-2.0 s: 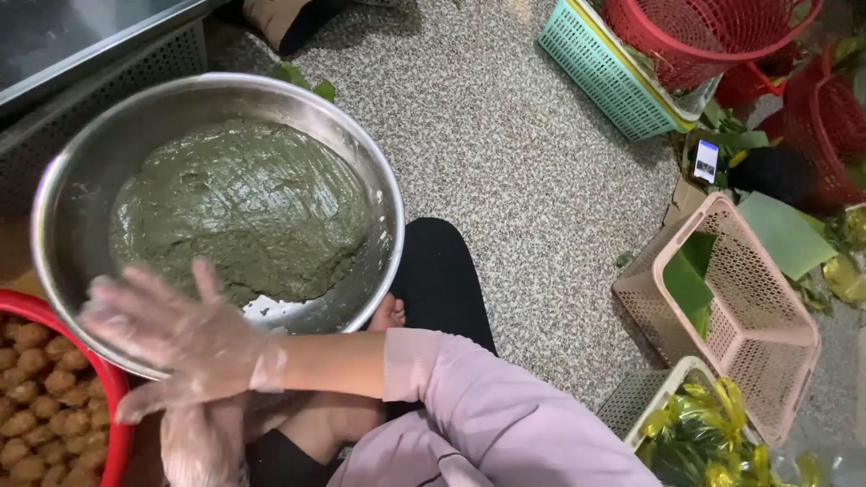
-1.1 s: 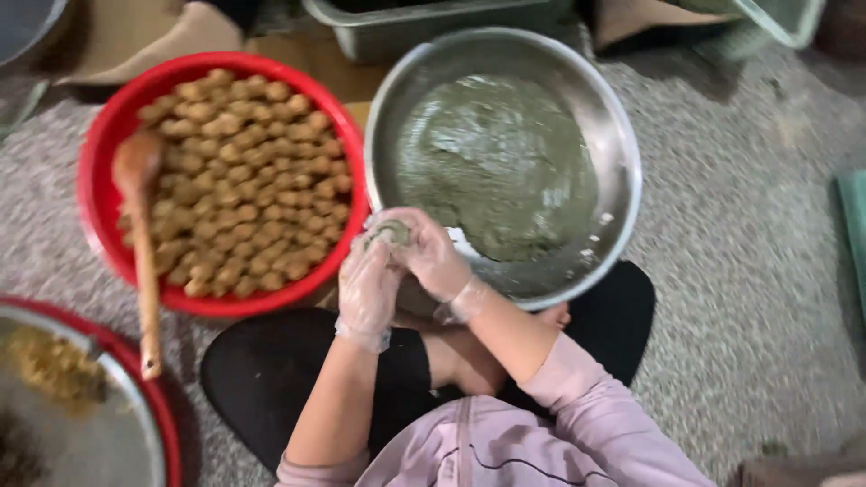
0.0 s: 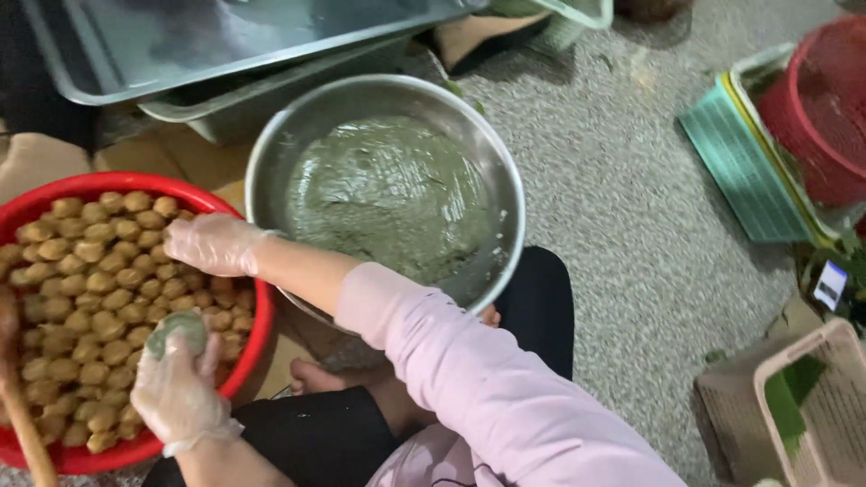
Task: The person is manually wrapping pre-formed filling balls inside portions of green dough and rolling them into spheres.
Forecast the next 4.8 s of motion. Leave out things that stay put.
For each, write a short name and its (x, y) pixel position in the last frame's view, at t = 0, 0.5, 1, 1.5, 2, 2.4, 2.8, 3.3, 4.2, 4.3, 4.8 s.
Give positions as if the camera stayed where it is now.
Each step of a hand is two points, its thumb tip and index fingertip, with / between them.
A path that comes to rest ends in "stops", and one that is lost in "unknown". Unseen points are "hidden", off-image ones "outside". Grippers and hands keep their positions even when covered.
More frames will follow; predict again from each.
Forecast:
green dough portion: (179, 334) (221, 342) (251, 325) (265, 335) (268, 351) (298, 323) (313, 326) (305, 323) (324, 322) (320, 328) (327, 335)
tan filling ball: hidden hidden hidden (264, 329) (286, 329) (301, 329) hidden hidden hidden hidden hidden
left hand: (178, 336)/(173, 321) (200, 330)/(216, 311) (239, 339)/(225, 304) (267, 346)/(249, 313) (253, 361)/(248, 327) (296, 329)/(278, 304) (323, 322)/(304, 304) (293, 325)/(274, 310) (329, 339)/(313, 309) (346, 337)/(322, 307) (316, 316)/(332, 302)
right hand: (182, 251)/(183, 252) (236, 342)/(207, 321) (259, 339)/(220, 310) (284, 335)/(254, 311) (286, 358)/(252, 334) (312, 345)/(292, 308) (317, 336)/(296, 321) (311, 344)/(296, 306) (340, 325)/(332, 302) (332, 328)/(332, 313) (347, 283)/(329, 257)

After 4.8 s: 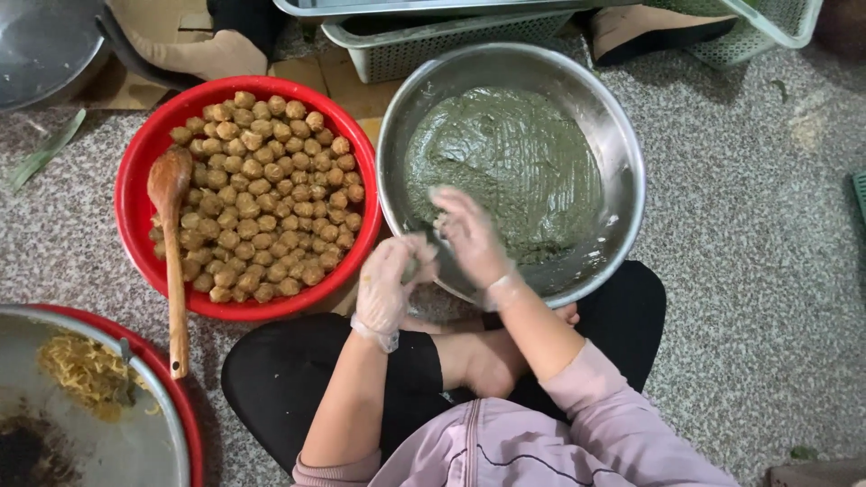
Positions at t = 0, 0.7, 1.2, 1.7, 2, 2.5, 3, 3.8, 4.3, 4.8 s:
green dough portion: (410, 268) (437, 249) (456, 236) (475, 227) (495, 226) (510, 65) hidden hidden hidden hidden
left hand: (405, 247)/(421, 240) (388, 240)/(404, 224) (338, 232)/(390, 211) (351, 229)/(382, 221) (356, 230)/(385, 224) (359, 229)/(385, 221) (356, 223)/(386, 217) (358, 223)/(382, 216) (395, 225)/(427, 233) (408, 239)/(440, 223)
right hand: (443, 224)/(430, 196) (360, 317)/(315, 258) (467, 191)/(458, 249) (494, 195)/(473, 207) (499, 194)/(482, 212) (568, 16)/(524, 29) (465, 159)/(458, 159) (436, 231)/(436, 211) (432, 262)/(419, 236) (457, 270)/(445, 262)

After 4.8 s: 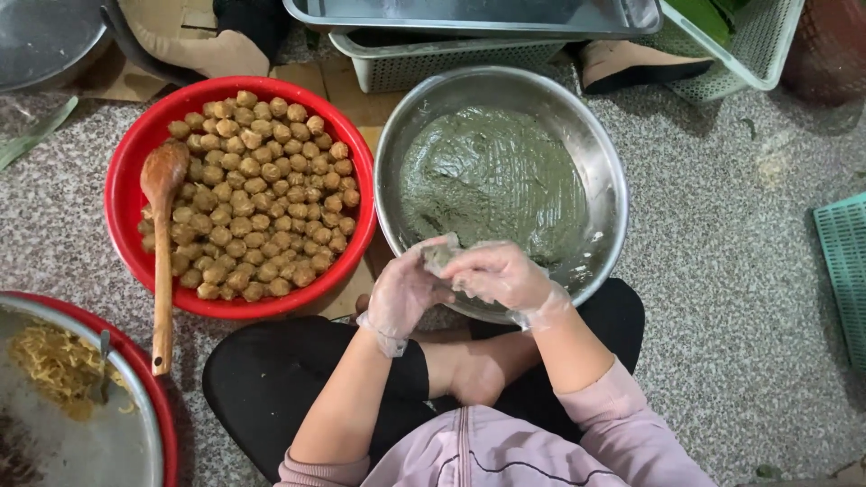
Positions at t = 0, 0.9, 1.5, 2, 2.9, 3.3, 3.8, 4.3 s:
green dough portion: (441, 257) (432, 260) (426, 262) (411, 239) (281, 226) (336, 234) (361, 244) (375, 243)
tan filling ball: hidden hidden hidden hidden hidden (347, 229) (366, 244) (375, 242)
left hand: (413, 248)/(444, 235) (369, 233)/(413, 211) (418, 267)/(429, 252) (383, 238)/(413, 225) (296, 223)/(286, 211) (368, 245)/(342, 216) (369, 260)/(352, 219) (380, 265)/(353, 218)
right hand: (461, 281)/(449, 272) (385, 361)/(377, 269) (420, 281)/(429, 225) (399, 262)/(412, 224) (346, 161)/(343, 149) (333, 249)/(339, 223) (365, 256)/(347, 227) (387, 247)/(371, 221)

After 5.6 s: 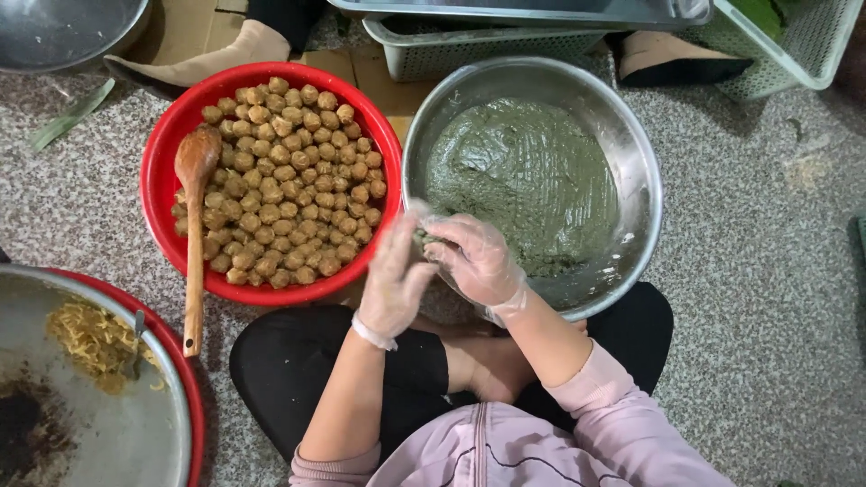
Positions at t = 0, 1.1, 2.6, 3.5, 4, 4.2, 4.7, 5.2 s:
green dough portion: (425, 239) (404, 246) hidden (535, 252) (490, 261) (464, 265) (423, 246) (446, 259)
left hand: (439, 261)/(424, 208) (397, 229)/(414, 226) (380, 275)/(401, 218) (373, 238)/(419, 223) (438, 250)/(469, 246) (441, 252)/(466, 235) (400, 232)/(424, 220) (439, 248)/(445, 224)
right hand: (428, 250)/(423, 228) (475, 211)/(465, 207) (387, 251)/(400, 185) (545, 222)/(539, 240) (546, 225)/(475, 239) (497, 239)/(490, 230) (460, 247)/(466, 245) (450, 268)/(445, 255)

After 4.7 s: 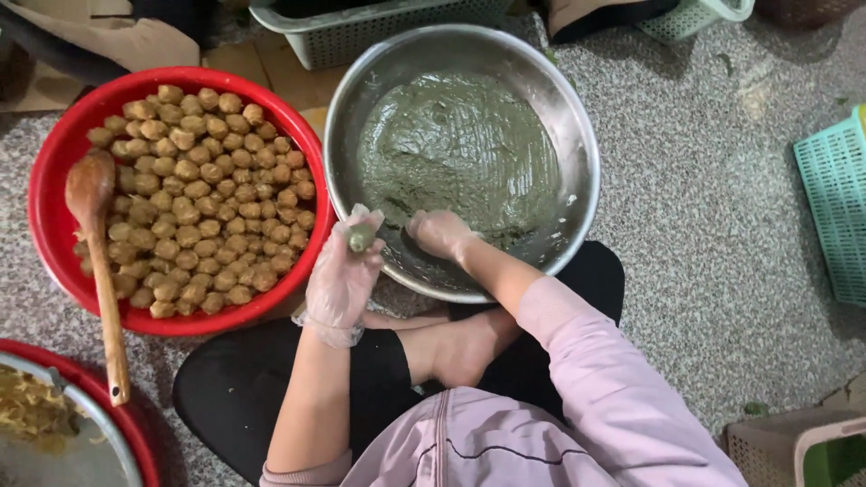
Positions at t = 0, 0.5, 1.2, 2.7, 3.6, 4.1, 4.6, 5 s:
green dough portion: (360, 238) (386, 248) (384, 242) hidden hidden hidden hidden hidden
left hand: (332, 227)/(358, 210) (377, 238)/(381, 212) (382, 244)/(380, 219) (378, 251)/(414, 227) (321, 226)/(354, 207) (331, 225)/(358, 211) (330, 230)/(352, 221) (348, 230)/(361, 222)
right hand: (410, 232)/(415, 229) (391, 256)/(384, 244) (395, 237)/(395, 216) (328, 290)/(319, 227) outside (421, 210)/(387, 187) (411, 214)/(412, 210) (413, 246)/(403, 214)

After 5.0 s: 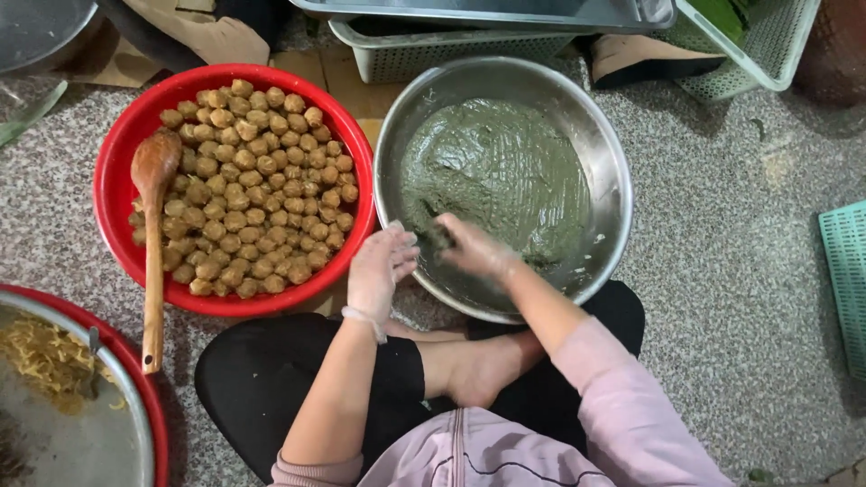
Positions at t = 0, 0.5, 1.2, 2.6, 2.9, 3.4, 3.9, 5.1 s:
green dough portion: (438, 235) (425, 242) (403, 252) (273, 234) (289, 225) (347, 220) (392, 240) (408, 257)
left hand: (387, 233)/(399, 227) (409, 244)/(426, 229) (416, 246)/(422, 242) (272, 221)/(265, 214) (275, 225)/(287, 210) (366, 229)/(349, 193) (386, 249)/(382, 217) (411, 275)/(398, 244)
right hand: (442, 257)/(437, 226) (408, 249)/(411, 209) (413, 262)/(417, 215) (326, 261)/(327, 259) (314, 253)/(292, 230) (381, 238)/(383, 203) (386, 248)/(381, 217) (423, 263)/(409, 238)

